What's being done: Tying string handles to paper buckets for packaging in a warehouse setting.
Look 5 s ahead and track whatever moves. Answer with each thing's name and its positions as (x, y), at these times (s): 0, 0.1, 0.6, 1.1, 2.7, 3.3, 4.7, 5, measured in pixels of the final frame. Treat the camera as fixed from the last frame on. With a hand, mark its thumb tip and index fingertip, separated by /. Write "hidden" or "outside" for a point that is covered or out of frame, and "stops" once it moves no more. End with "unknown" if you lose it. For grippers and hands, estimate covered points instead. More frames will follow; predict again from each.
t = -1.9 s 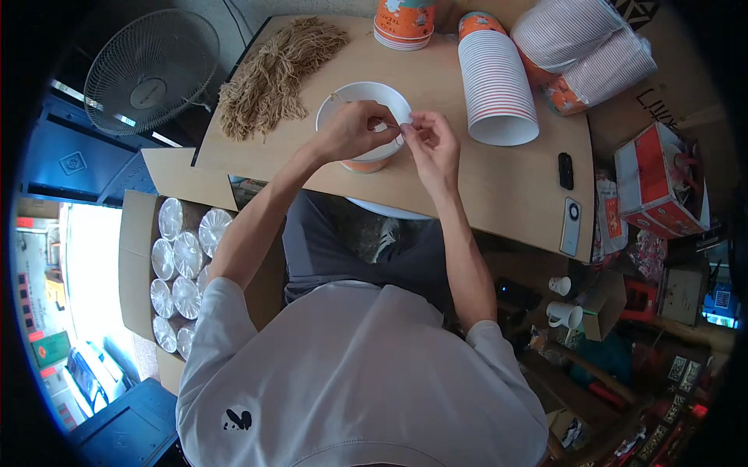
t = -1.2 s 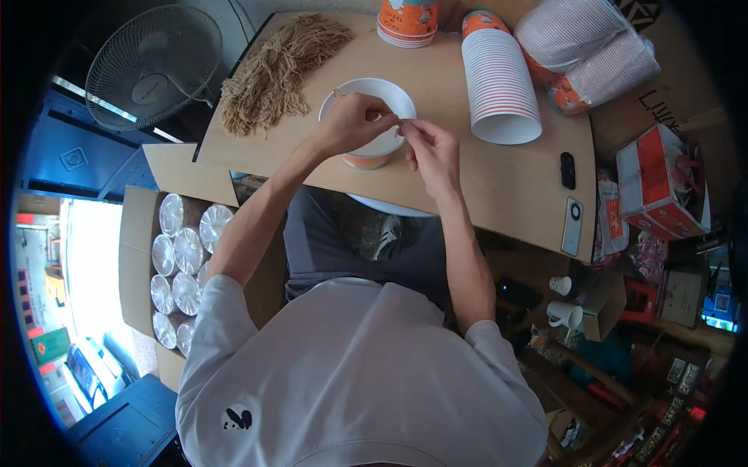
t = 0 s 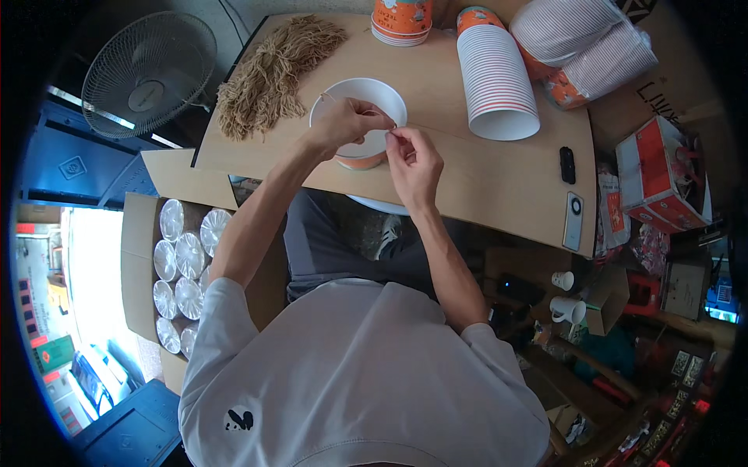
left hand: (389, 124)/(387, 127) (385, 123)/(383, 120) (384, 125)/(385, 117) (385, 125)/(385, 120) (380, 126)/(384, 106) (383, 128)/(383, 122) (375, 123)/(372, 120) (374, 121)/(370, 119)
right hand: (382, 139)/(394, 135) (386, 137)/(394, 135) (394, 133)/(398, 130) (398, 128)/(401, 125) (394, 127)/(393, 124) (393, 126)/(392, 124) (381, 131)/(386, 129) (378, 132)/(382, 132)

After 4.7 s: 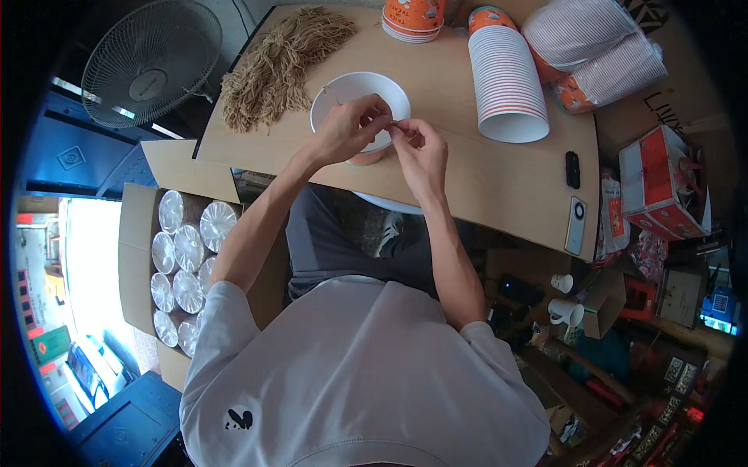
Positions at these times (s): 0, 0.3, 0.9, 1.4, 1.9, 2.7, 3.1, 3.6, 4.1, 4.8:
left hand: (387, 120)/(384, 117) (386, 118)/(382, 116) (383, 123)/(379, 120) (388, 124)/(385, 120) (380, 121)/(376, 120) stops

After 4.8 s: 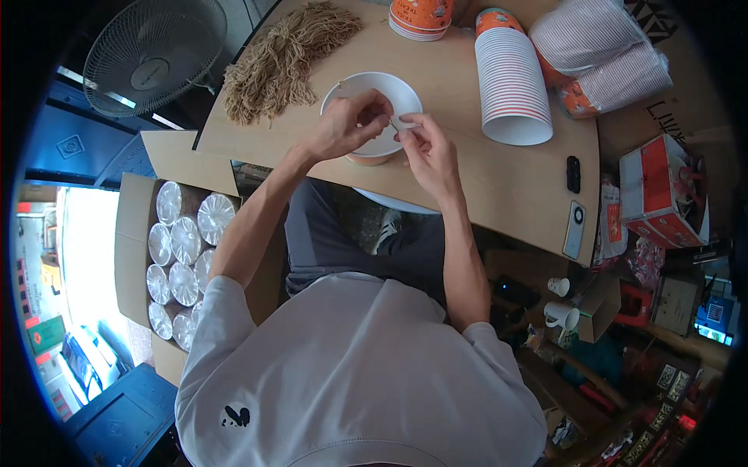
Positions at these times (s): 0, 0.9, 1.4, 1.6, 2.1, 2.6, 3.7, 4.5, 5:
orange and white paper bucket: (372, 117) (371, 124) (375, 131) (374, 131) (375, 135) (378, 138) (400, 97) outside outside
piece of tan string: (394, 126) (398, 100) (400, 101) (395, 94) (395, 87) (390, 84) (397, 97) hidden hidden
left hand: (383, 123)/(385, 115) (405, 83)/(407, 76) (404, 81)/(408, 77) (398, 69)/(398, 64) (401, 65)/(397, 59) (393, 62)/(384, 55) (398, 141)/(416, 111) (349, 137)/(361, 116) (340, 141)/(350, 118)
right hand: (404, 131)/(401, 125) (403, 124)/(403, 121) (407, 132)/(409, 127) (407, 138)/(409, 133) (411, 143)/(417, 124) (418, 141)/(415, 137) (445, 93)/(463, 92) outside outside

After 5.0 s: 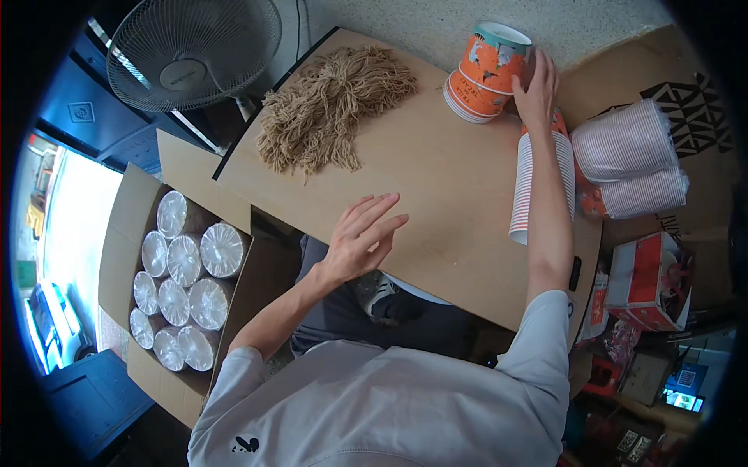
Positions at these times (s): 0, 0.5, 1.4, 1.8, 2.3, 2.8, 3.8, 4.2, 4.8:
orange and white paper bucket: (496, 58) (503, 72) (494, 93) stops
orange and white paper bucket: (520, 233) (520, 233) (539, 234) (538, 239) (522, 285) (442, 224) stops
piece of tan string: hidden hidden hidden hidden hidden hidden (363, 120) (397, 223) (393, 315)
left hand: (384, 232)/(404, 218) (386, 235)/(406, 221) (409, 257)/(424, 241) (413, 272)/(429, 254) (420, 276)/(434, 260) (347, 232)/(353, 217) (366, 129)/(367, 136) (395, 208)/(407, 213) (378, 302)/(387, 312)
right hand: (517, 75)/(537, 48) (534, 77)/(528, 55) (559, 237)/(566, 228) (559, 234)/(563, 228) (556, 267)/(558, 252) (478, 218)/(474, 207) (494, 262)/(489, 251) (413, 284)/(388, 287) (435, 301)/(424, 336)

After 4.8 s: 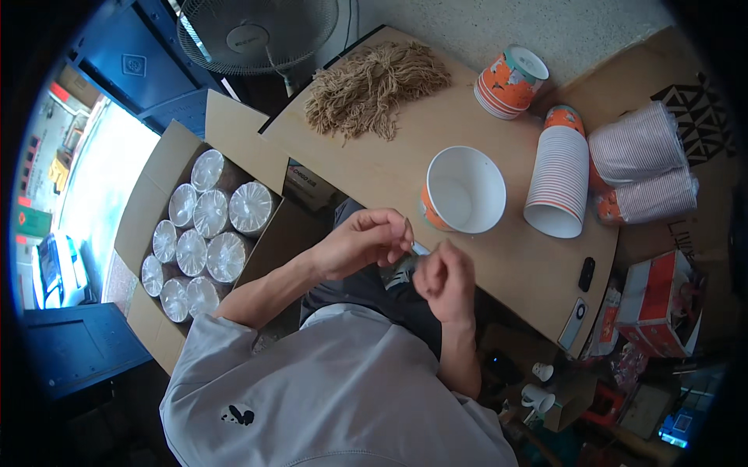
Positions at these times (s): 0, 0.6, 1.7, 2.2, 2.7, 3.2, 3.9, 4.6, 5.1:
orange and white paper bucket: (463, 190) (463, 190) (463, 190) (432, 180) (431, 177) (432, 178) (434, 178) (435, 186) (469, 234)
piece of tan string: (411, 242) (429, 251) (502, 263) (459, 234) (455, 219) (453, 215) (461, 210) (480, 207) (490, 195)
left hand: (399, 226)/(405, 239) (419, 251)/(424, 263) (435, 253)/(443, 254) (441, 221)/(447, 213) (446, 217)/(450, 206) (445, 215)/(447, 206) (459, 200)/(458, 193) (473, 202)/(485, 202) (477, 191)/(483, 190)
right hand: (451, 241)/(437, 278) (454, 241)/(436, 240) (497, 267)/(487, 265) (458, 241)/(460, 243) (452, 224)/(455, 226) (452, 219)/(454, 217) (465, 217)/(474, 204) (484, 213)/(486, 209) (490, 203)/(494, 197)

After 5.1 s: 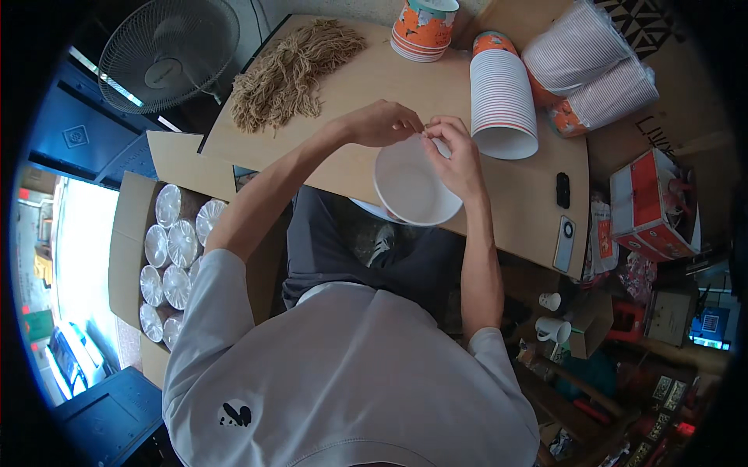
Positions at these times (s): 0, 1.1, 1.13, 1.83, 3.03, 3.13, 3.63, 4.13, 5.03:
orange and white paper bucket: (417, 180) (417, 183) (417, 183) (410, 180) (395, 184) stops
piece of tan string: (424, 134) (420, 122) (420, 122) (411, 119) (386, 130) stops
left hand: (411, 135)/(417, 132) (418, 129)/(417, 127) (418, 129)/(417, 127) (405, 123)/(404, 129) (382, 124)/(384, 129) (382, 125)/(384, 129) (381, 133)/(385, 132) stops
right hand: (426, 142)/(428, 135) (422, 118)/(424, 113) (422, 117)/(424, 113) (426, 122)/(421, 114) (388, 138)/(391, 133) (388, 137)/(390, 133) (392, 137)/(397, 135) (399, 133)/(403, 131) (386, 138)/(389, 133)

